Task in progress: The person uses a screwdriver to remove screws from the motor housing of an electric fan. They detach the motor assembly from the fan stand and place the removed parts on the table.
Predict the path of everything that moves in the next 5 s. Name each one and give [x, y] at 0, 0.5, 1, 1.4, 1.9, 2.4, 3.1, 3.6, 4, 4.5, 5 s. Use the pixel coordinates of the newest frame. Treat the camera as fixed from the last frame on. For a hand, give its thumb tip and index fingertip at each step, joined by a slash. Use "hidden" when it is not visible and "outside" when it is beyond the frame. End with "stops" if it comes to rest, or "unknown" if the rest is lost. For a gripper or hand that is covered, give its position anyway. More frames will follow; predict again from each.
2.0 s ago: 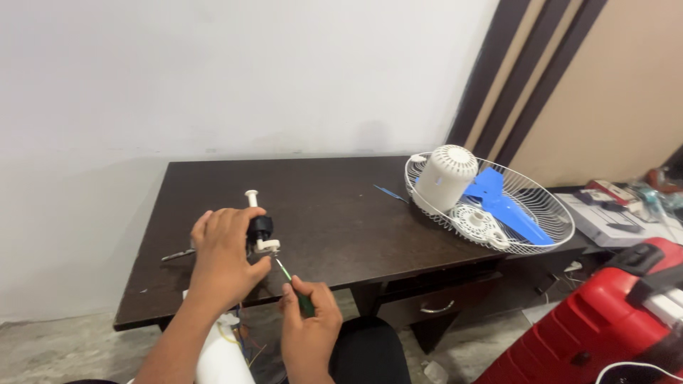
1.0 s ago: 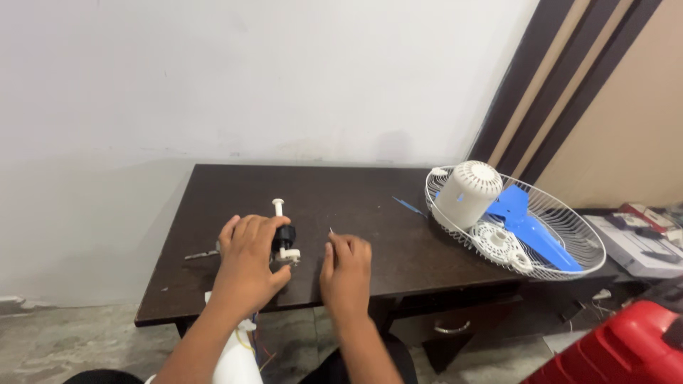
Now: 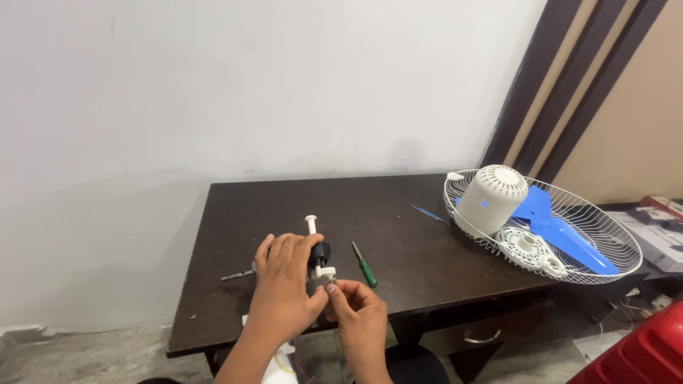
white fan stand with exposed motor: [281, 349] [283, 353] [284, 348] [284, 346] [280, 359] [284, 357] [278, 339] [275, 339] [279, 360] [266, 356] [261, 355]
small metal screw: [329, 282] [352, 298] [413, 293] [425, 283] [439, 270] [452, 259] hidden hidden hidden hidden hidden
left hand: [323, 286]/[316, 238] [315, 289]/[317, 237] [322, 292]/[326, 245] [322, 293]/[323, 247] [316, 291]/[320, 244] [320, 292]/[324, 246] [315, 293]/[318, 245] [317, 293]/[321, 246] [316, 292]/[317, 248] [286, 286]/[294, 241] [297, 280]/[295, 237]
right hand: [331, 285]/[329, 286] [354, 300]/[350, 302] [411, 295]/[412, 291] [450, 270]/[451, 267] [448, 257]/[451, 256] [432, 284]/[435, 272] [412, 276]/[434, 257] [424, 255]/[450, 241] [425, 256]/[454, 243] [426, 257]/[450, 239] [432, 259]/[450, 244]

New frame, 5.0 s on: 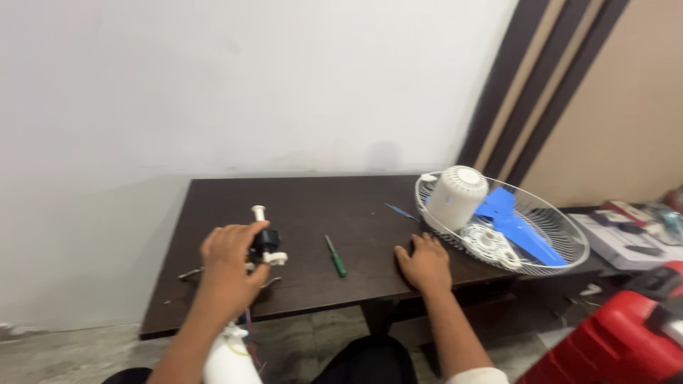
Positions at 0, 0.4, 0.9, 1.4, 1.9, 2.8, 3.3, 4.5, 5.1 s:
white fan stand with exposed motor: [229, 334] [232, 332] [240, 333] [227, 335] [206, 337] [199, 324] [214, 306] [216, 289] [214, 291]
green-handled screwdriver: [335, 256] [335, 256] [335, 256] [335, 256] [335, 256] [335, 256] [325, 257] [282, 274] [270, 279]
left hand: [266, 265]/[265, 224] [271, 268]/[266, 227] [281, 273]/[274, 229] [261, 270]/[271, 230] [228, 267]/[240, 230] [242, 263]/[245, 228] [266, 274]/[261, 240] [267, 246]/[254, 234] [266, 241]/[252, 225]
right hand: [399, 248]/[416, 234] [399, 244]/[416, 232] [395, 236]/[410, 225] [313, 248]/[305, 252] [263, 245]/[264, 254] [276, 253]/[267, 262] [331, 262]/[339, 263] [282, 284]/[287, 276] [280, 277]/[275, 275]

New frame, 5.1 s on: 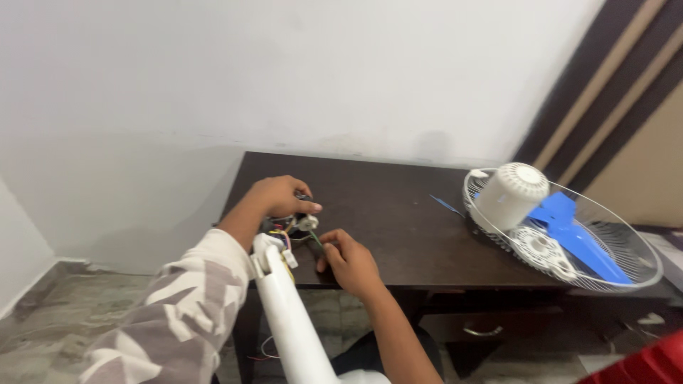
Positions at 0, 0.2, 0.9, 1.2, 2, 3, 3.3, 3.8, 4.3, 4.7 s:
white fan stand with exposed motor: [268, 251] [268, 250] [272, 250] [273, 249] [281, 247] [277, 256] stops
right hand: [329, 245]/[324, 244] [332, 235]/[321, 236] [330, 243]/[330, 247] [330, 243]/[329, 249] [335, 241]/[335, 247] [329, 246]/[330, 253] stops

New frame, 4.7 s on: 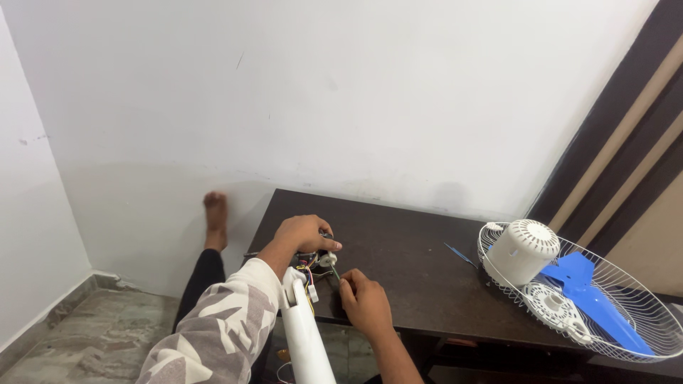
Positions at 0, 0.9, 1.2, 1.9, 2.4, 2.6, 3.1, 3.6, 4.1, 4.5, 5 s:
right hand: [343, 281]/[343, 284] [341, 283]/[344, 286] [339, 286]/[344, 286] [335, 284]/[344, 288] [333, 285]/[339, 289] [333, 283]/[341, 281] [336, 279]/[341, 286] [337, 278]/[341, 286] [339, 280]/[332, 297] [333, 279]/[339, 294] [326, 285]/[335, 289]

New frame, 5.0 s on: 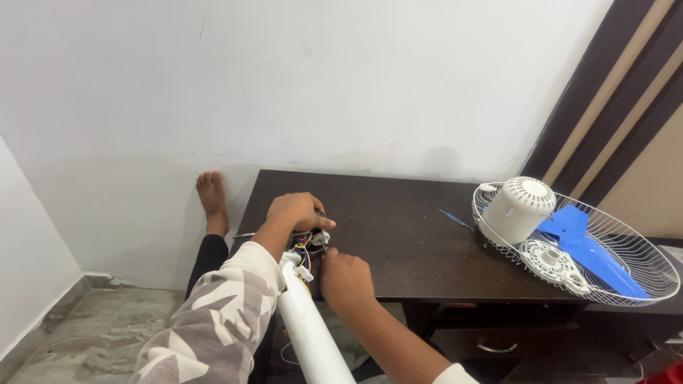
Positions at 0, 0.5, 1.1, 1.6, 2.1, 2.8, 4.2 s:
white fan stand with exposed motor: [290, 267] [283, 272] [275, 290] [272, 289] [272, 291] [274, 288] [278, 284]
green-handled screwdriver: [328, 254] [332, 256] [329, 273] [328, 271] [328, 272] [331, 273] [337, 277]
right hand: [323, 262]/[332, 266] [329, 258]/[336, 263] [328, 277]/[329, 284] [335, 271]/[326, 280] [328, 275]/[315, 281] [338, 268]/[320, 277] [330, 278]/[335, 282]

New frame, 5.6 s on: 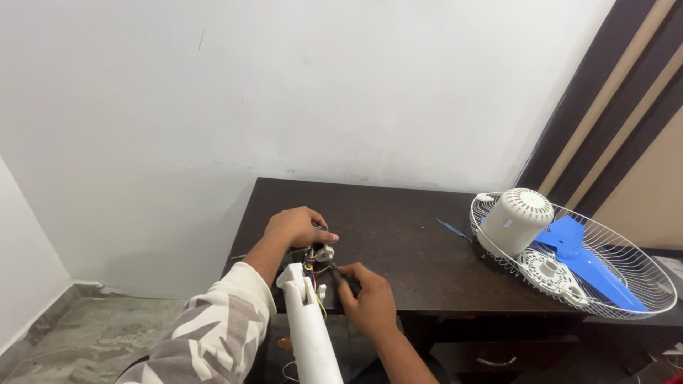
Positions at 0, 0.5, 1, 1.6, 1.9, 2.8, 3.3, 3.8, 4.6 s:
green-handled screwdriver: [344, 276] [349, 273] [352, 273] [341, 275] [347, 267] [346, 263] [343, 262] stops
right hand: [342, 281]/[342, 270] [347, 277]/[341, 263] [349, 276]/[357, 274] [350, 270]/[351, 272] [349, 270]/[348, 269] [348, 264]/[345, 274] [345, 259]/[344, 271] [342, 262]/[342, 274] [340, 264]/[345, 274]

